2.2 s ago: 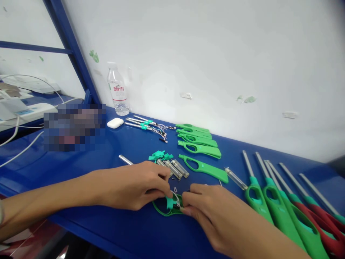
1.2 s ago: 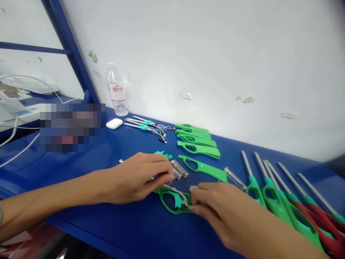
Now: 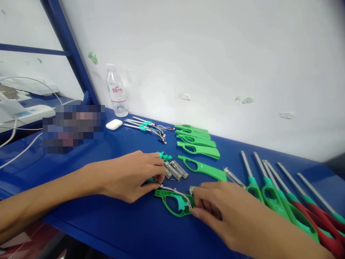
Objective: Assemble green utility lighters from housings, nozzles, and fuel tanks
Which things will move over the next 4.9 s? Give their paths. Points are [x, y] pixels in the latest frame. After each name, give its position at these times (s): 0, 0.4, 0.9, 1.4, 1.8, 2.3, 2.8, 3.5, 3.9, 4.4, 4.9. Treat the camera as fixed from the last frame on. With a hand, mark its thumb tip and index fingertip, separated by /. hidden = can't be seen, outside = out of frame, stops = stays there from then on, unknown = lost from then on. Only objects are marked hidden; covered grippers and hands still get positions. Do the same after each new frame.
open green lighter housing half: [182, 206] [182, 206] [182, 206] [181, 206] [182, 206] [190, 208] stops
metal nozzle with teal collar and wires: [151, 181] [146, 188] [151, 190] [146, 193] [144, 194] stops
clear fuel tank: [193, 189] [193, 189] [193, 189] [193, 189] [193, 189] [201, 191] [198, 175] [195, 177] [195, 180] [210, 188] [209, 186]
left hand: [156, 185]/[157, 189] [154, 195]/[156, 195] [154, 191]/[153, 200] [158, 196]/[158, 195] [155, 194]/[161, 192] [170, 177]/[160, 186] [169, 171]/[156, 180] [170, 171]/[159, 181] [177, 173]/[167, 184] [182, 175]/[167, 187] [183, 184]/[167, 194]
right hand: [194, 207]/[207, 218] [194, 207]/[206, 218] [194, 207]/[207, 219] [193, 207]/[205, 218] [191, 202]/[201, 218] [201, 189]/[196, 189] [204, 177]/[198, 176] [199, 176]/[197, 176] [190, 184]/[186, 178] [204, 173]/[194, 185] [203, 174]/[200, 189]

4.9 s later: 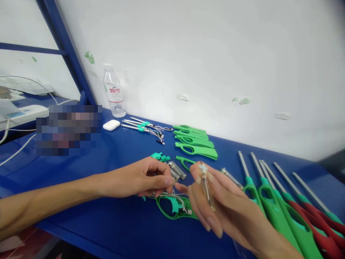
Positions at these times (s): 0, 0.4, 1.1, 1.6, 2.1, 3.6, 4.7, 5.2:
clear fuel tank: [207, 188] [205, 167] [202, 173] [205, 172] [206, 175] [202, 179] [205, 165] [192, 170]
left hand: [180, 185]/[165, 195] [183, 176]/[166, 188] [179, 165]/[165, 180] [180, 164]/[167, 177] [179, 165]/[164, 179] [175, 169]/[161, 185] [161, 190]/[159, 188] [172, 170]/[165, 175]
right hand: [201, 175]/[197, 191] [201, 169]/[196, 177] [188, 173]/[172, 172] [190, 172]/[174, 166] [192, 179]/[175, 169] [185, 180]/[167, 175] [197, 162]/[186, 170] [190, 162]/[181, 178]

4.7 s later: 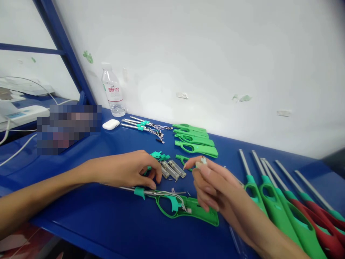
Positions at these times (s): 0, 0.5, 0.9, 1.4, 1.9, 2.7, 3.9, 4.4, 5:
clear fuel tank: [203, 163] [191, 168] [182, 182] [181, 183] [181, 181] [176, 192] [206, 179] [196, 188] [194, 188]
small metal clip: hidden [167, 171] [172, 177] [172, 183] hidden hidden hidden hidden hidden
left hand: [160, 189]/[158, 187] [171, 169]/[164, 173] [174, 175]/[171, 180] [173, 180]/[168, 184] [166, 178]/[160, 185] [151, 191]/[141, 195] [168, 178]/[176, 182] [171, 187]/[178, 192] [171, 185]/[178, 191]
right hand: [196, 160]/[184, 169] [189, 161]/[180, 177] [174, 178]/[184, 202] [174, 177]/[191, 207] [176, 176]/[182, 204] [171, 181]/[180, 209] [187, 183]/[201, 190] [189, 189]/[190, 196] [186, 189]/[191, 195]

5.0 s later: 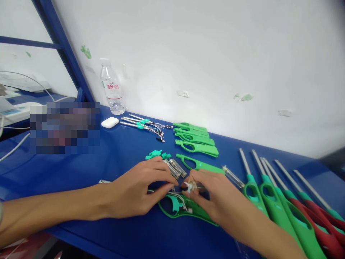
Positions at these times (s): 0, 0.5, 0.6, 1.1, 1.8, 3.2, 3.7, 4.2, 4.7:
clear fuel tank: [195, 187] [192, 190] [192, 189] [197, 182] [188, 177] [191, 178] [191, 181] stops
left hand: [172, 185]/[179, 190] [171, 182]/[179, 188] [171, 182]/[179, 188] [173, 186]/[183, 180] [173, 180]/[178, 183] stops
right hand: [187, 188]/[192, 194] [184, 191]/[190, 199] [184, 190]/[191, 199] [180, 182]/[187, 192] [185, 172]/[191, 190] [182, 181]/[184, 183] [183, 183]/[185, 185] stops

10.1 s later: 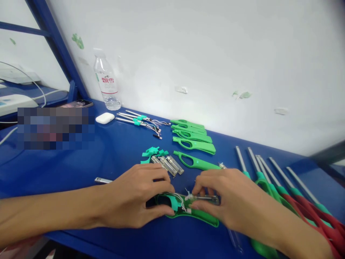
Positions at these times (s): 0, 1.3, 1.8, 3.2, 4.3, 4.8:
open green lighter housing half: [188, 209] [185, 201] [184, 201] stops
metal nozzle with teal collar and wires: [104, 181] [110, 172] [107, 175] [107, 176] [106, 175] [138, 186]
clear fuel tank: [204, 199] [194, 195] [190, 196] [191, 197] [194, 198] [194, 198]
left hand: [174, 208]/[175, 197] [165, 195]/[174, 193] [166, 197]/[176, 196] [165, 199]/[177, 204] [165, 198]/[179, 204] [157, 170]/[173, 178]
right hand: [192, 203]/[196, 202] [192, 197]/[183, 199] [194, 196]/[187, 202] [190, 197]/[187, 204] [225, 178]/[196, 155] [202, 172]/[191, 156]

